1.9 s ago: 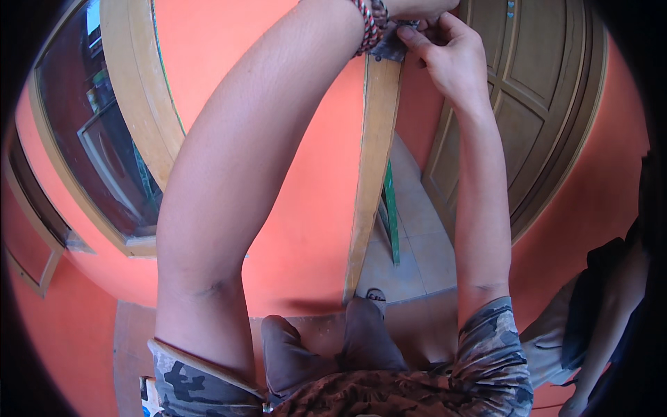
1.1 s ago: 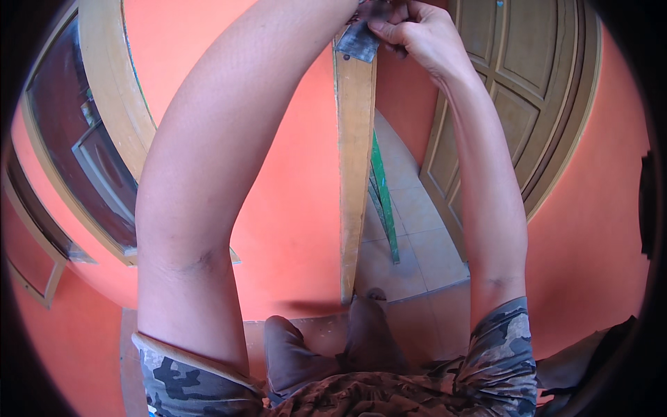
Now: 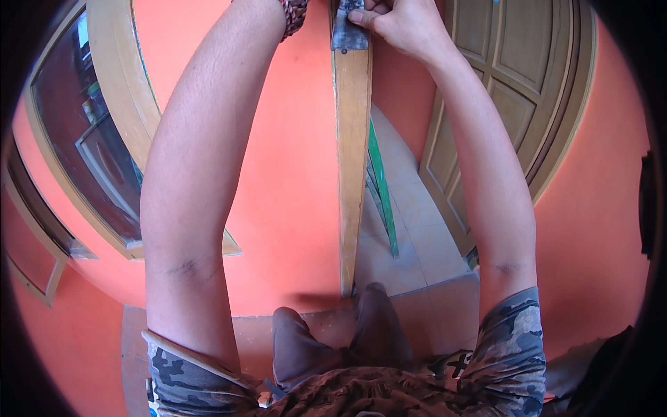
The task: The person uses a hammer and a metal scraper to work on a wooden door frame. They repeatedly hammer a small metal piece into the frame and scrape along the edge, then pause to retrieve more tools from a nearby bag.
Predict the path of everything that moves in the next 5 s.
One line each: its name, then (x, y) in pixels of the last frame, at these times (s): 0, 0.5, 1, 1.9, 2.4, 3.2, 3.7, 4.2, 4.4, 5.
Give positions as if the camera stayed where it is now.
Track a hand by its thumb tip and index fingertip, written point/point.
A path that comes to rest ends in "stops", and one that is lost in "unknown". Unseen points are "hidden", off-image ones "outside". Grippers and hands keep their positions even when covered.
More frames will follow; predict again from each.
paint-stained metal scraper: (351, 13) (338, 24) (357, 28) (386, 36) (419, 36) (400, 120) (395, 108) (379, 48) (484, 124) (372, 301)
left hand: outside outside outside (420, 19)/(402, 9) (387, 1)/outside (400, 109)/(415, 123) (399, 101)/(409, 121) (383, 163)/(398, 177) (391, 210)/(385, 209) (322, 84)/(309, 46)
right hand: (357, 15)/(369, 12) (342, 11)/(353, 11) (365, 22)/(375, 14) outside outside/(456, 9) (409, 158)/(406, 152) (403, 146)/(403, 130) (416, 82)/(409, 70) (486, 159)/(474, 148) (371, 317)/(375, 311)

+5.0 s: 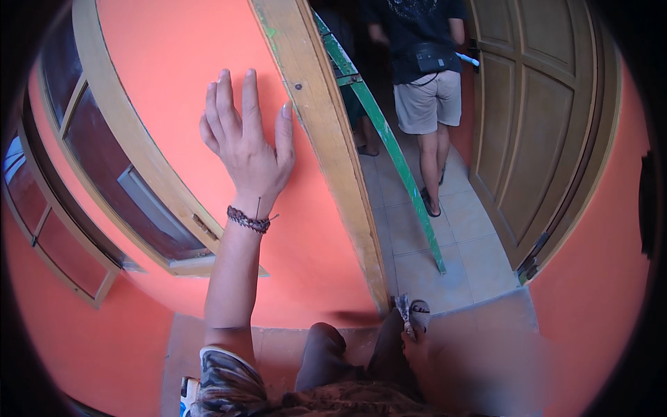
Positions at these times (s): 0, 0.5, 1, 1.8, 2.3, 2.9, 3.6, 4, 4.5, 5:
paint-stained metal scraper: (405, 316) (421, 316) (430, 247) (360, 31) (346, 36) (334, 40) (368, 50) (364, 36) (333, 23) (333, 45)
left hand: (286, 111)/(259, 80) (314, 123)/(293, 89) (376, 180)/(363, 149) (392, 180)/(377, 156) (399, 187)/(379, 159) (398, 188)/(378, 161) (354, 160)/(340, 142) (309, 114)/(289, 96) (277, 101)/(267, 86) (291, 93)/(301, 72)
right hand: (403, 333)/(408, 327) (431, 313)/(434, 310) (447, 221)/(430, 227) outside outside outside/(340, 4) (337, 66)/(344, 62) (334, 63)/(338, 61) (320, 53)/(337, 47) (318, 72)/(319, 61)

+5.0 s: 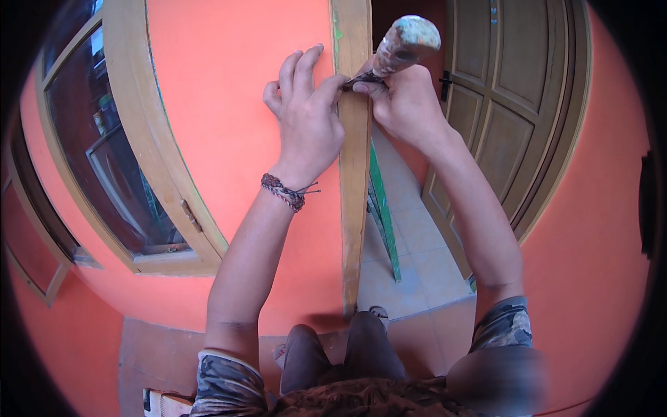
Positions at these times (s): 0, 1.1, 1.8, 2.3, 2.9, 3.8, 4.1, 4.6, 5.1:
paint-stained metal scraper: (379, 65) (400, 59) (391, 78) (407, 69) (397, 65) (402, 62) (403, 78) (392, 60) (380, 48)
left hand: (328, 94)/(343, 79) (371, 65)/(367, 62) (339, 27)/(330, 19) (350, 176)/(351, 166) (372, 232)/(374, 221) (359, 269)/(358, 258) (372, 270)/(369, 262) (365, 275)/(363, 266) (370, 264)/(369, 256)
right hand: (361, 83)/(361, 74) (374, 81)/(380, 77) (372, 96)/(378, 96) (384, 84)/(391, 83) (375, 81)/(378, 80) (377, 77)/(381, 74) (371, 87)/(374, 83) (370, 76)/(374, 73) (360, 71)/(364, 69)

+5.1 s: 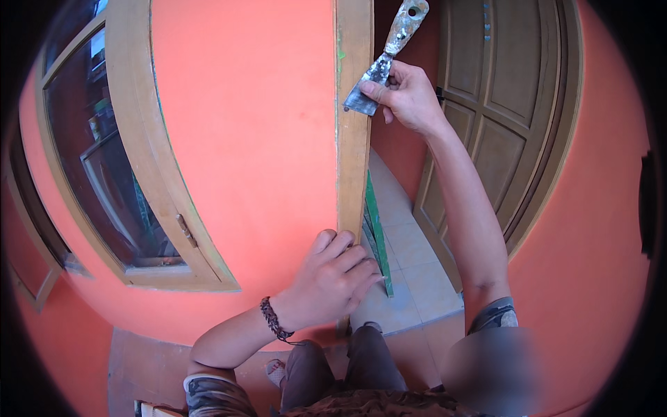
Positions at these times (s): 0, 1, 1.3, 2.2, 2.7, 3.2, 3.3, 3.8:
paint-stained metal scraper: (381, 66) (378, 72) (376, 72) (358, 58) (346, 61) (360, 86) (351, 76) (352, 71)
left hand: (372, 275)/(371, 267) (373, 66)/(367, 68) (365, 57)/(358, 56) (353, 57)/(349, 57) (340, 62)/(337, 63) (338, 92)/(341, 89) (336, 79)/(333, 80) (331, 88)/(331, 85)
right hand: (362, 87)/(365, 86) (368, 88)/(372, 78) (365, 80)/(376, 76) (357, 79)/(363, 73) (351, 71)/(354, 67) (359, 93)/(355, 82) (353, 84)/(350, 77) (356, 92)/(351, 84)

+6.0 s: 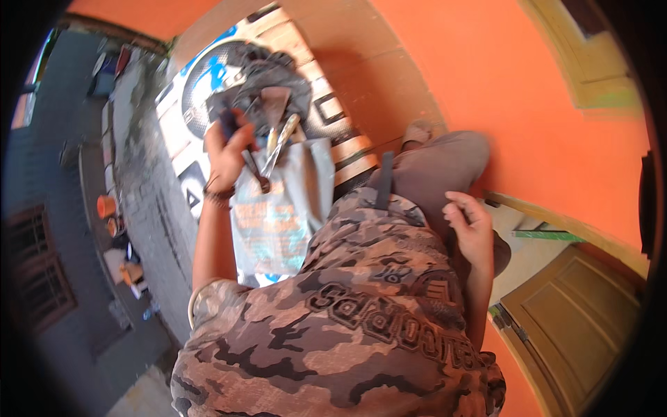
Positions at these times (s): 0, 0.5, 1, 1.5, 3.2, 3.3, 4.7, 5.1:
pincers with dark blue handles: (246, 152) (570, 234) (579, 267) (615, 296) hidden hidden hidden hidden
left hand: (257, 137)/(253, 128) (553, 249)/(589, 209) (575, 245)/(594, 243) (611, 289)/(633, 273) (603, 305)/(608, 293) (605, 307)/(611, 295) unknown
right hand: (455, 206)/(455, 195) (563, 234)/(596, 221) (585, 266)/(599, 251) unknown

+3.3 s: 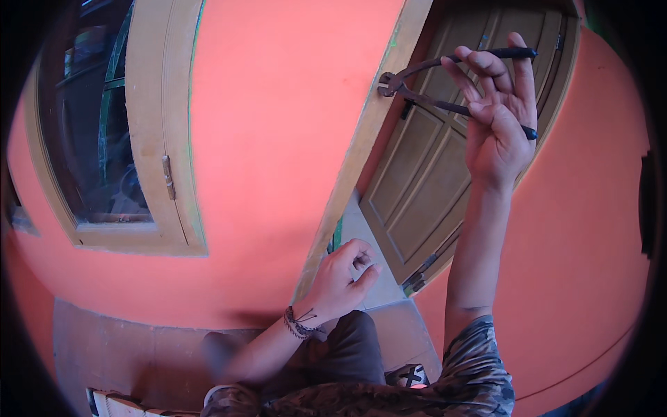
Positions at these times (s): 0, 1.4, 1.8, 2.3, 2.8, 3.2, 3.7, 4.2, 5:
pincers with dark blue handles: (448, 83) (446, 109) (443, 105) (439, 103) (434, 174) (453, 124) (447, 107) (443, 104) (441, 96)
left hand: (378, 268)/(370, 256) (455, 107)/(470, 82) (462, 101)/(468, 84) (470, 106)/(463, 96) (459, 172)/(460, 155) (468, 123)/(479, 103) (475, 113)/(480, 86) (470, 114)/(476, 95) (455, 90)/(454, 79)
right hand: (484, 108)/(507, 37) (516, 112)/(506, 90) (556, 112)/(516, 94) (539, 89)/(506, 130) (533, 217)/(491, 215) (523, 127)/(499, 108) (506, 129)/(511, 90) (551, 129)/(507, 95) (531, 73)/(485, 70)

